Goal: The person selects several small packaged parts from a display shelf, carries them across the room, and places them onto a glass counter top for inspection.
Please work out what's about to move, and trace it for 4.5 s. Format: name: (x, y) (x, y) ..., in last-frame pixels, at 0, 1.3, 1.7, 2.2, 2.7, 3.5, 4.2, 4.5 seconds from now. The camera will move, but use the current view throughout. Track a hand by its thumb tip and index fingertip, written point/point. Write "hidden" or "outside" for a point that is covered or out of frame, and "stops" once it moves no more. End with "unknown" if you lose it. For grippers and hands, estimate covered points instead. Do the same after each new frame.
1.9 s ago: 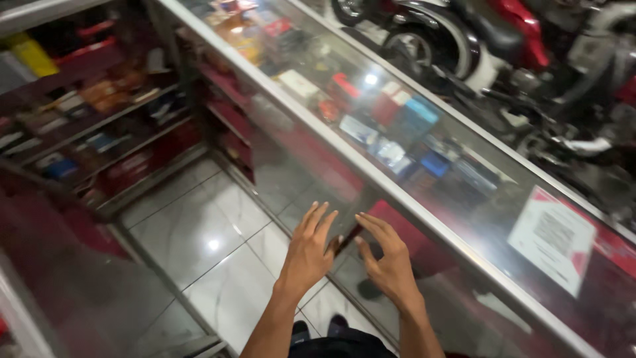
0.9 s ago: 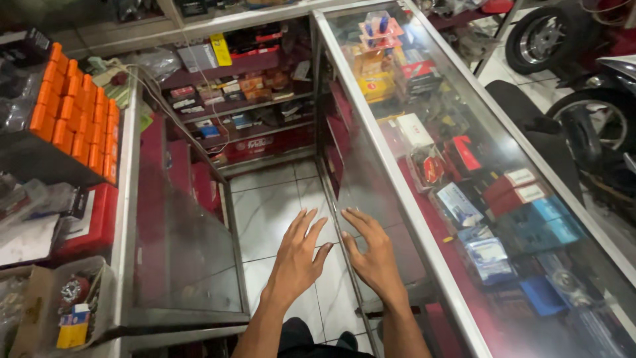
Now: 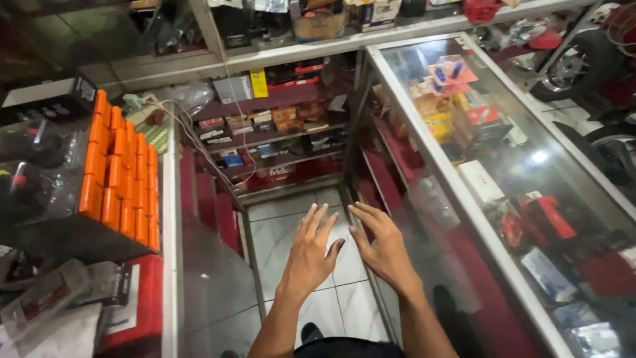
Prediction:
left hand: (342, 243)/(335, 215) (338, 117)/(337, 95) (372, 94)/(374, 75) (394, 63)/(403, 47) (421, 42)/(432, 29) (448, 50)/(457, 36) (457, 51)/(452, 62) (456, 55)/(455, 62)
right hand: (353, 230)/(351, 207) (350, 100)/(351, 84) (383, 85)/(388, 70) (410, 64)/(420, 52) (444, 58)/(460, 50) (450, 62)/(470, 63) (432, 76)/(467, 53) (433, 74)/(464, 53)

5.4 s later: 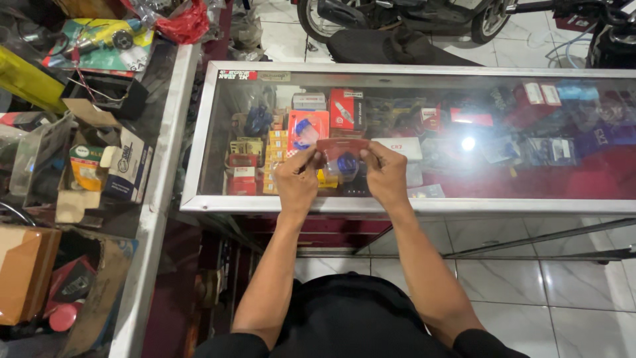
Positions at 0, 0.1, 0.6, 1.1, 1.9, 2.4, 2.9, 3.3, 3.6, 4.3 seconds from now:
red blister pack with blue fuel filter: (343, 160) (342, 160) (360, 160) (394, 196) (401, 233) (417, 234) (415, 181) (403, 174) (405, 170) (509, 205)
left hand: (314, 153)/(316, 144) (316, 154)/(316, 144) (333, 166)/(332, 152) (356, 208)/(364, 196) (367, 247)/(378, 232) (384, 247)/(392, 238) (387, 203)/(392, 172) (398, 151)/(399, 160) (407, 150)/(409, 158) (502, 224)/(501, 170)
right hand: (362, 151)/(360, 147) (363, 153)/(359, 148) (385, 171)/(375, 156) (416, 200)/(432, 171) (426, 224)/(429, 212) (447, 226)/(454, 211) (438, 193)/(459, 168) (420, 170)/(425, 153) (422, 169)/(416, 160) (512, 230)/(565, 209)

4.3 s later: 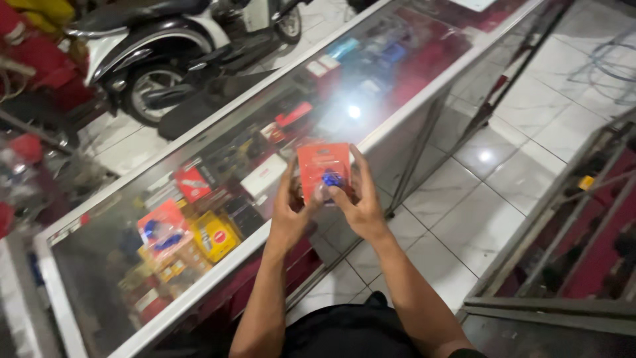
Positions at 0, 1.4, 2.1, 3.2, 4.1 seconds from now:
red blister pack with blue fuel filter: (325, 171) (616, 135) (624, 97) outside outside
left hand: (318, 193)/(293, 155) (585, 125)/(596, 116) (592, 96)/(599, 92) outside outside
right hand: (331, 190)/(353, 147) (616, 146)/outside (621, 98)/outside outside outside

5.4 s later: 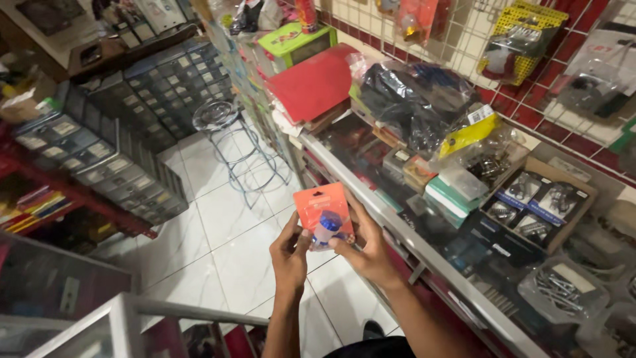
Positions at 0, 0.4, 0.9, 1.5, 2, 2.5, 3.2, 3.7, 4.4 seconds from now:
red blister pack with blue fuel filter: (324, 216) (368, 179) (399, 143) (414, 98) (440, 50) (456, 48) (473, 19) (484, 11) (485, 7)
left hand: (309, 232)/(299, 210) (350, 183)/(346, 165) (376, 141)/(379, 126) (383, 79)/(397, 69) (416, 4)/(423, 6) (444, 8)/(444, 12) outside outside outside
right hand: (329, 243)/(344, 187) (373, 192)/(394, 148) (388, 145)/(423, 111) (386, 91)/(438, 66) (400, 50)/(464, 16) (421, 53)/(478, 19) (446, 23)/outside (445, 7)/outside (443, 4)/outside

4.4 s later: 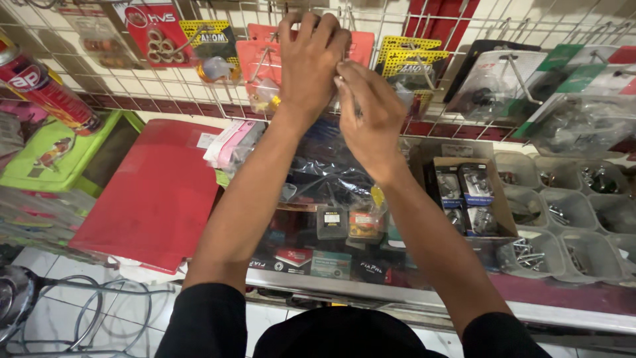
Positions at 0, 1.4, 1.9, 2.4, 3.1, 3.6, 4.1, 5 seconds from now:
red blister pack with blue fuel filter: (356, 55) (340, 61) (340, 61) (340, 61) (340, 61) (340, 61) hidden hidden
left hand: (347, 55)/(344, 41) (365, 101)/(381, 68) (358, 123)/(373, 99) (310, 155)/(308, 131) (258, 228)/(241, 203) (301, 291)/(283, 275) outside outside
right hand: (341, 79)/(344, 67) (394, 123)/(400, 89) (394, 125)/(403, 88) (336, 160)/(340, 128) (274, 232)/(265, 202) (320, 290)/(308, 266) outside outside

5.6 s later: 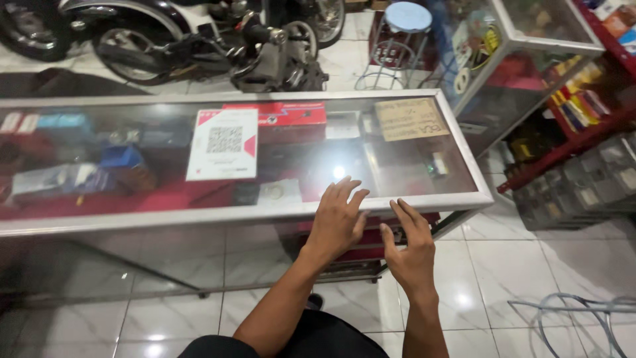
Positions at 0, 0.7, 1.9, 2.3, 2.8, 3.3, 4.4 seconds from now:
left hand: (364, 214)/(365, 192) (280, 276)/(268, 254) outside outside outside outside outside
right hand: (382, 226)/(392, 202) (300, 284)/(299, 253) outside outside outside outside outside

